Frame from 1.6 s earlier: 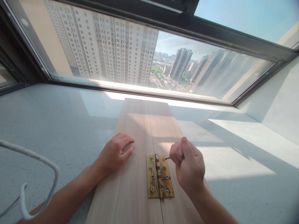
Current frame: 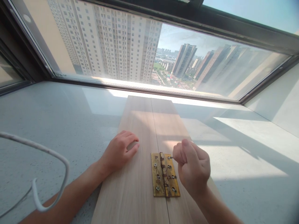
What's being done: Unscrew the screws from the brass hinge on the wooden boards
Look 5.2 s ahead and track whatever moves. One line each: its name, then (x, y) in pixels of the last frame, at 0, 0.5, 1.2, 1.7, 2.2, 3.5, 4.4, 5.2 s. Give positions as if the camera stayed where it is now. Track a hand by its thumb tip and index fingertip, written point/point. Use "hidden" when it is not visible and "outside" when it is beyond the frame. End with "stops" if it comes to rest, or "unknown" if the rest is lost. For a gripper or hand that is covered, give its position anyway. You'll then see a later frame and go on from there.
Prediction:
black-handled screwdriver: (173, 157) (179, 153) (179, 153) (178, 153) (177, 153) (181, 156) (183, 152) (181, 152)
right hand: (184, 139)/(188, 162) (188, 137)/(183, 152) (180, 141)/(179, 153) (175, 139)/(182, 162) (176, 140)/(169, 154) (180, 141)/(189, 159) (184, 139)/(182, 154) (184, 140)/(182, 152)

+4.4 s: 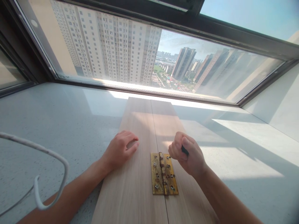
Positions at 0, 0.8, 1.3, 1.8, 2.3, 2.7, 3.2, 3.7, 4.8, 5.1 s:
black-handled screwdriver: (181, 151) (179, 151) (179, 153) (178, 154) (181, 153) (181, 152) (180, 153) (183, 151) (203, 152) (190, 149)
small metal screw: (168, 157) (167, 157) (167, 157) (166, 157) (167, 157) (167, 156) (167, 156) (169, 157) (172, 150) (136, 132)
left hand: (137, 143)/(138, 142) (136, 143)/(138, 142) (136, 142)/(138, 143) (137, 143)/(138, 143) (137, 143)/(138, 143) (137, 143)/(138, 143) (137, 142)/(139, 143) (160, 153)/(161, 146) (170, 148)/(166, 149) (135, 132)/(136, 132)
right hand: (182, 138)/(181, 153) (182, 139)/(181, 151) (181, 140)/(183, 155) (183, 149)/(179, 146) (186, 146)/(188, 144) (186, 146)/(188, 144) (186, 153)/(184, 145) (190, 152)/(187, 146) (208, 138)/(206, 136) (200, 141)/(196, 138)

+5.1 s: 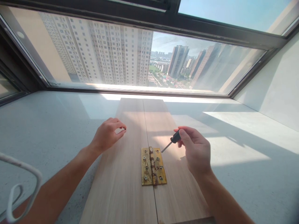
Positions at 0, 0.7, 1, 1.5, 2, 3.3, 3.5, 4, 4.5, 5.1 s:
black-handled screwdriver: (173, 139) (162, 149) (163, 149) (161, 151) (164, 155) (156, 156) (155, 154) (155, 152) stops
right hand: (181, 131)/(178, 129) (165, 150)/(163, 141) (168, 149)/(164, 142) (163, 154)/(158, 148) (158, 155)/(164, 154) (161, 151)/(154, 154) (155, 159)/(150, 171) (154, 141)/(156, 148) (142, 143)/(157, 158) (144, 139)/(155, 158)

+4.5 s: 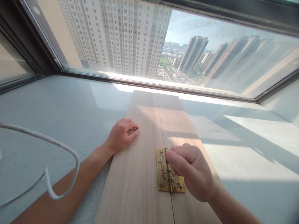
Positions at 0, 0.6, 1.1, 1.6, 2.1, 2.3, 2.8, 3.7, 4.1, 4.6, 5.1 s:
black-handled screwdriver: (184, 164) (185, 166) (184, 164) (183, 161) (188, 159) (185, 162) (186, 168) (192, 160) (195, 158) (208, 157) (203, 169)
small metal screw: hidden hidden (172, 165) (173, 165) (173, 165) (173, 165) (173, 165) (175, 167) (174, 162) (139, 135) (134, 137)
left hand: (137, 131)/(139, 131) (138, 130)/(139, 131) (137, 130)/(138, 131) (137, 130)/(138, 131) (137, 130)/(138, 131) (137, 130)/(138, 131) (137, 130)/(138, 131) (160, 150)/(161, 144) (176, 166)/(176, 166) (137, 137)/(140, 137) (137, 141)/(139, 139)
right hand: (171, 151)/(187, 171) (176, 147)/(185, 170) (179, 146)/(186, 175) (181, 150)/(178, 164) (185, 163)/(186, 168) (189, 151)/(180, 158) (191, 175)/(185, 165) (204, 161)/(194, 147) (199, 159)/(199, 148) (219, 147)/(214, 143) (217, 162)/(216, 165)

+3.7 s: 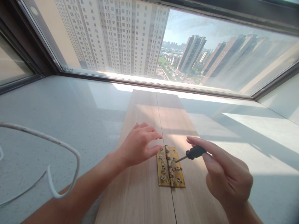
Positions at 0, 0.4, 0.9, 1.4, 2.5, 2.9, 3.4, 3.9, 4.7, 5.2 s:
black-handled screwdriver: (192, 154) (194, 152) (207, 152) (202, 162) (204, 170) (196, 170) hidden hidden (199, 171) (196, 162)
small metal screw: (175, 161) (174, 158) (139, 132) (134, 135) stops
left hand: (160, 146)/(161, 140) (176, 161)/(176, 161) (138, 134)/(140, 134) (137, 138)/(140, 137) (137, 138)/(139, 137) (137, 138)/(139, 137) (135, 135)/(138, 133) stops
right hand: (203, 155)/(193, 141) (198, 153)/(199, 142) (218, 141)/(213, 138) (216, 156)/(214, 158) (210, 158)/(202, 169) (202, 158)/(196, 171) (193, 155)/(200, 180) (197, 154)/(200, 181) (199, 151)/(197, 172) (203, 146)/(189, 147)

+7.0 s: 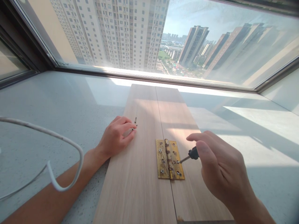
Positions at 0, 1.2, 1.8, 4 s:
black-handled screwdriver: (193, 154) (188, 162) hidden (212, 155)
left hand: (134, 130)/(136, 129) (134, 131)/(136, 131) (134, 131)/(136, 131) (141, 126)/(139, 124)
right hand: (196, 142)/(190, 148) (195, 160)/(202, 166) unknown

